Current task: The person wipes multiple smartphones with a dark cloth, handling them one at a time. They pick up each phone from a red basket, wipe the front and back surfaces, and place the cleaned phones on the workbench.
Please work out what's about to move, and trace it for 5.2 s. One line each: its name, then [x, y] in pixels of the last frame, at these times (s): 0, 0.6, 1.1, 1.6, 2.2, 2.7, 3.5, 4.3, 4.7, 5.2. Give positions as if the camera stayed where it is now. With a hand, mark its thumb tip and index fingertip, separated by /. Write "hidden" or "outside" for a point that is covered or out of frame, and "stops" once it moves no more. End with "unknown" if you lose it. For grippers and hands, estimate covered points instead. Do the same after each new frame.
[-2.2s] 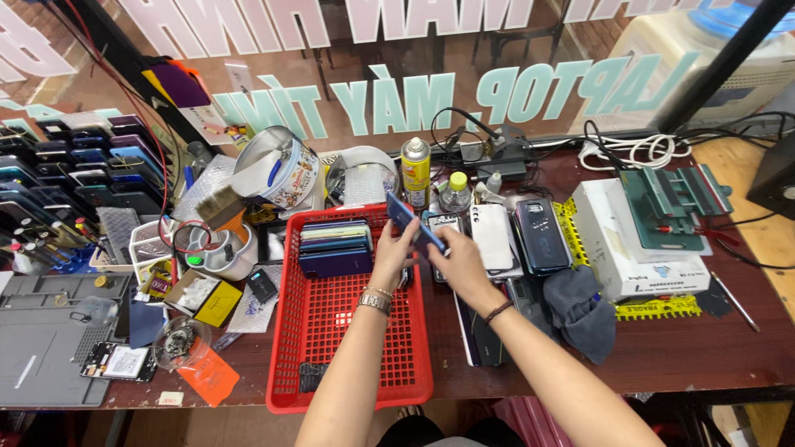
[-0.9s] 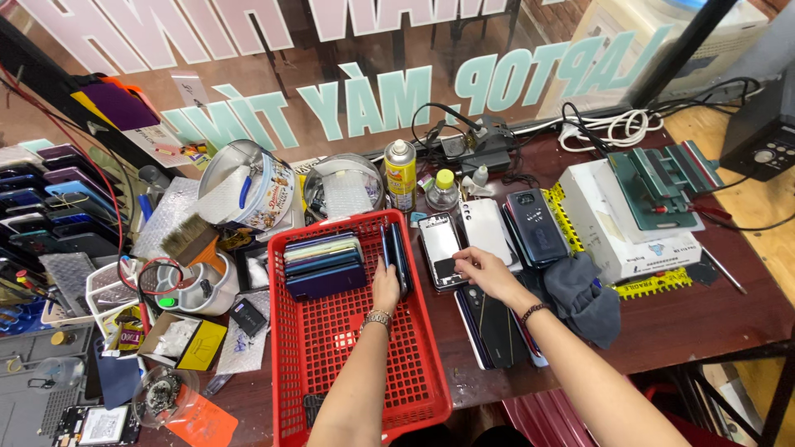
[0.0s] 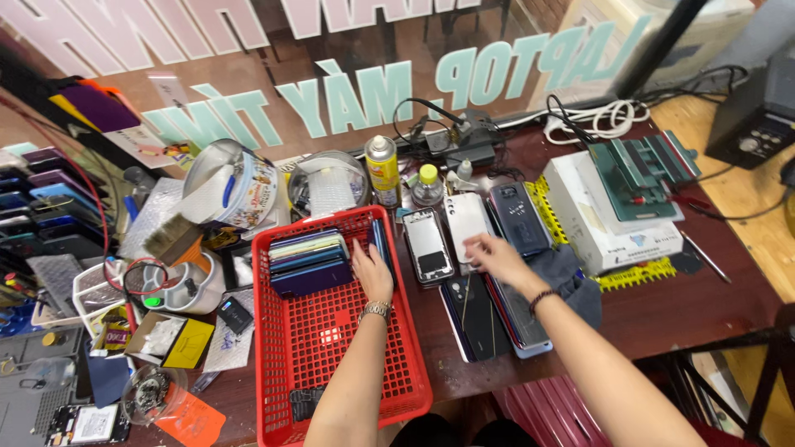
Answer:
dark grey cloth: [569, 283] [569, 283] [569, 283] [537, 274] [529, 239] [526, 231] [540, 269] [559, 282] stops
glossy grey phone: [522, 317] [522, 317] [514, 276] [522, 285] [534, 276] [527, 272] [485, 250] [345, 244] [372, 253] [380, 252]
left hand: [372, 240]/[353, 233] [473, 266]/[473, 261] [477, 266]/[475, 265] [459, 259]/[465, 259] [465, 242]/[480, 240] [476, 234]/[482, 237] [427, 230]/[442, 224] [367, 231]/[356, 232] [390, 245]/[373, 244] [392, 251]/[375, 250]
right hand: [468, 246]/[464, 244] [481, 302]/[503, 277] [468, 289]/[493, 255] [523, 305]/[515, 269] [493, 258]/[508, 234] [503, 210]/[518, 190] [520, 273]/[532, 245] [393, 253]/[390, 240] [442, 266]/[437, 258] [453, 266]/[445, 259]

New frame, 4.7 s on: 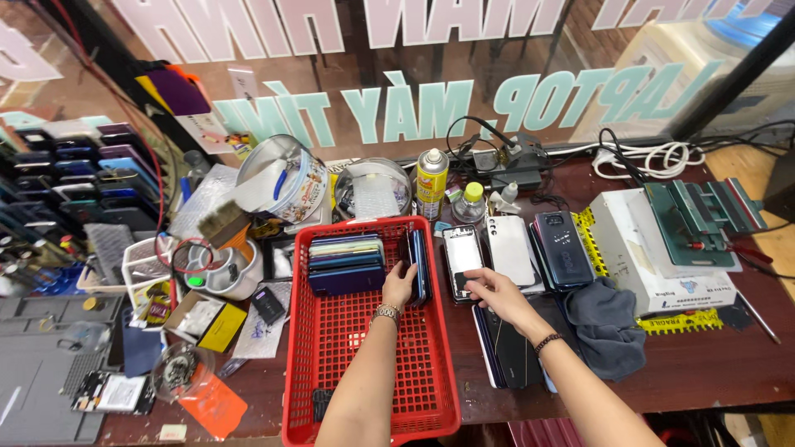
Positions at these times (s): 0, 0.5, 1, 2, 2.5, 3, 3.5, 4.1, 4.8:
dark grey cloth: [605, 325] [605, 325] [605, 325] [605, 325] [571, 316] [553, 292] [567, 269] [555, 271] [539, 239]
glossy dark grey phone: [553, 320] [553, 320] [553, 320] [529, 301] [518, 287] [508, 275] [522, 285] [503, 239] [497, 232]
left hand: [419, 258]/[400, 255] [420, 264]/[402, 261] [492, 271]/[492, 269] [478, 266]/[483, 262] [474, 278]/[488, 264] [474, 263]/[485, 257] [497, 275]/[499, 258] [478, 238]/[484, 232] [482, 235]/[474, 220]
right hand: [470, 287]/[464, 277] [481, 288]/[473, 279] [515, 315]/[538, 303] [503, 291]/[500, 268] [546, 302]/[552, 263] [536, 287]/[544, 269] [538, 247]/[554, 231] [509, 293]/[512, 266] [509, 223]/[521, 211]

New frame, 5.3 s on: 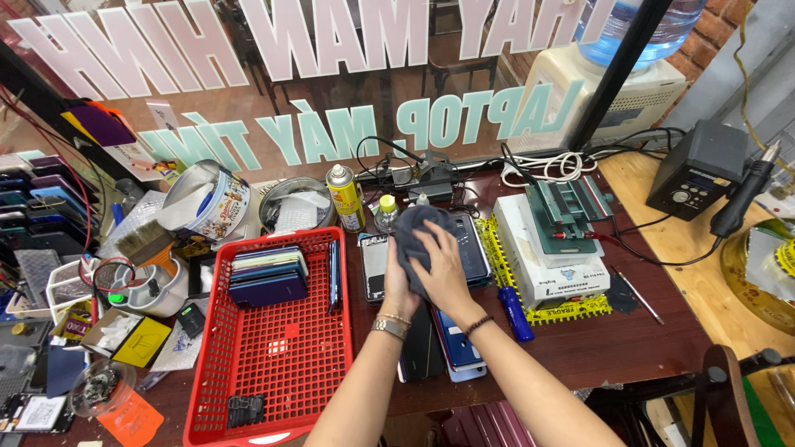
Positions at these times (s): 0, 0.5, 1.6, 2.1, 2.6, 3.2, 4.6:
dark grey cloth: [420, 233] [482, 269] [502, 314] [502, 314] [502, 314] [502, 314] [468, 302]
glossy dark grey phone: [412, 255] [441, 259] [341, 277] [365, 289] [354, 266] [331, 276] [331, 276]
blue phone with white sticker: [458, 340] [458, 340] [458, 340] [458, 340] [458, 340] [458, 340] [437, 297]
left hand: [391, 240]/[417, 233] [427, 258]/[430, 242] [359, 273]/[343, 271] [375, 284]/[357, 276] [371, 269]/[353, 255] [443, 301]/[439, 299] [408, 267]/[444, 270]
right hand: [412, 262]/[415, 235] [483, 259]/[496, 241] [363, 281]/[366, 269] [383, 278]/[383, 272] [400, 277]/[397, 272] [454, 326]/[472, 308] [466, 296]/[467, 274]

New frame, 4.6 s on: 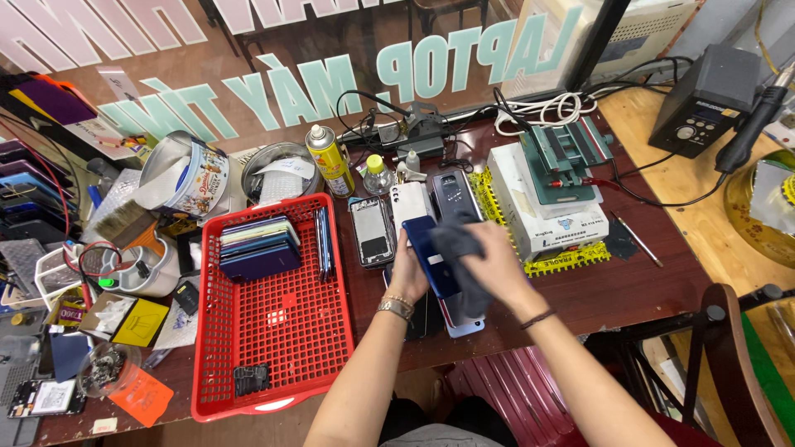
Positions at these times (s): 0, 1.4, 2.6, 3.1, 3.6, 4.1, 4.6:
dark grey cloth: [462, 258] [452, 259] [486, 270] stops
blue phone with white sticker: [431, 256] [415, 228] [334, 228] [337, 249] [339, 243] [314, 242] [314, 242]
black phone with gold lines: [426, 317] [426, 317] [426, 317] [426, 317] [426, 317] [426, 317] [407, 297]
left hand: [402, 227]/[439, 228] [382, 210]/[421, 205] [375, 236]/[347, 236] [361, 242]/[345, 244] [364, 245]/[338, 242] [406, 253]/[402, 251] [412, 277]/[396, 272]
right hand: [462, 253]/[462, 230] [462, 276]/[458, 247] [373, 253]/[373, 244] [388, 256]/[385, 251] [411, 252]/[407, 246] [445, 272]/[447, 266] [422, 285]/[430, 271]

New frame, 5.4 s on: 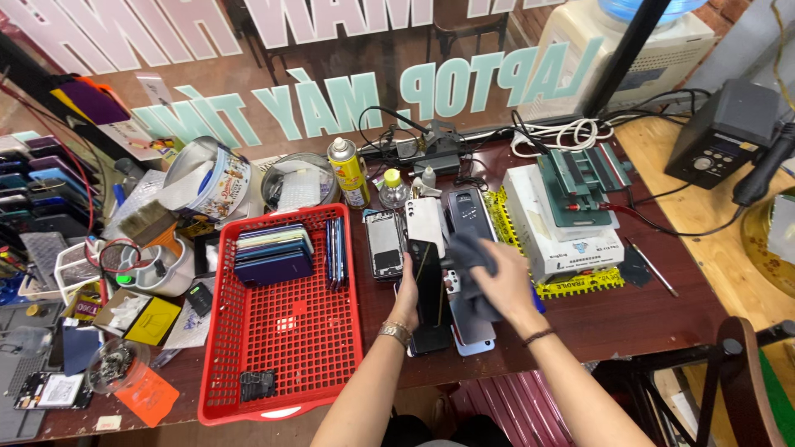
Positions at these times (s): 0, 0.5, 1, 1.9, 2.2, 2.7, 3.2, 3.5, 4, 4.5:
dark grey cloth: [470, 263] [463, 249] [447, 261] [505, 279] stops
black phone with gold lines: [427, 282] [438, 279] [432, 274] [351, 251] [282, 272] [280, 283] [292, 279] [278, 275] stops
matte black phone: [431, 338] [431, 338] [431, 338] [431, 338] [431, 338] [431, 338] [431, 338] [431, 338] [431, 338] [428, 293]
left hand: [405, 254]/[444, 270] [450, 271]/[456, 267] [410, 243]/[445, 245] [359, 259]/[347, 240] [286, 275]/[279, 275] [304, 285]/[291, 286] [321, 282]/[286, 291] [377, 248]/[349, 233] [420, 296]/[417, 299] [423, 275]/[429, 273]
right hand: [476, 268]/[479, 243] [464, 236]/[467, 223] [455, 266]/[461, 245] [398, 245]/[395, 238] [336, 262]/[335, 255] [340, 282]/[337, 273] [348, 274]/[346, 265] [432, 237]/[433, 231] [438, 309]/[452, 299] [438, 278]/[437, 271]

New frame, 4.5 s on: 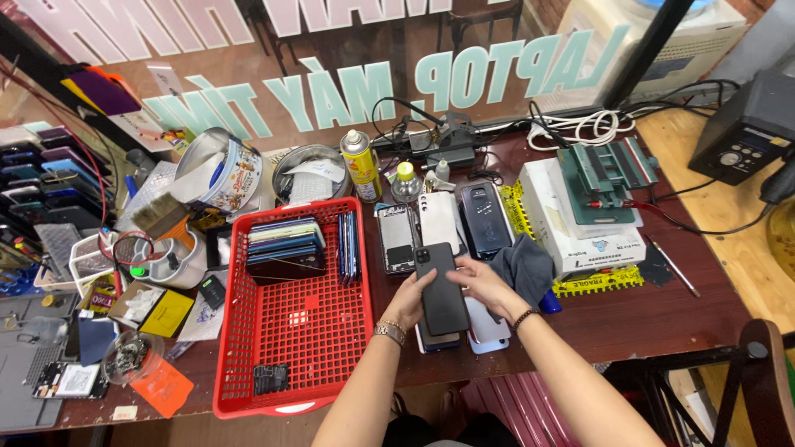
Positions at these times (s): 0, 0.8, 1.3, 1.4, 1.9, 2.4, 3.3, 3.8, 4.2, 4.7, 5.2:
dark grey cloth: [524, 267] [470, 243] [500, 267] [498, 237] [469, 230] [515, 301] [527, 297] stops
matte black phone: [441, 288] [481, 283] [447, 236] [464, 247] [455, 230] [419, 238] [293, 279] [304, 277] [290, 272] stops
gold phone: [439, 338] [439, 338] [439, 338] [439, 338] [439, 338] [439, 338] [439, 338] [439, 338] [439, 338] [439, 305] [422, 276]
left hand: [433, 268]/[438, 267] [459, 242]/[481, 242] [409, 211]/[449, 215] [430, 219]/[462, 218] [433, 219]/[463, 217] [407, 222]/[404, 212] [309, 269]/[297, 284] [318, 273]/[305, 298] [353, 263]/[345, 262] [430, 276]/[436, 282] [422, 271]/[429, 269]
right hand: [448, 272]/[447, 264] [469, 240]/[476, 207] [495, 259]/[492, 234] [494, 236]/[498, 211] [461, 238]/[460, 213] [497, 269]/[505, 254] [357, 277]/[351, 262] [356, 286]/[364, 259] [413, 248]/[409, 245] [437, 317]/[457, 271] [422, 304]/[446, 251]

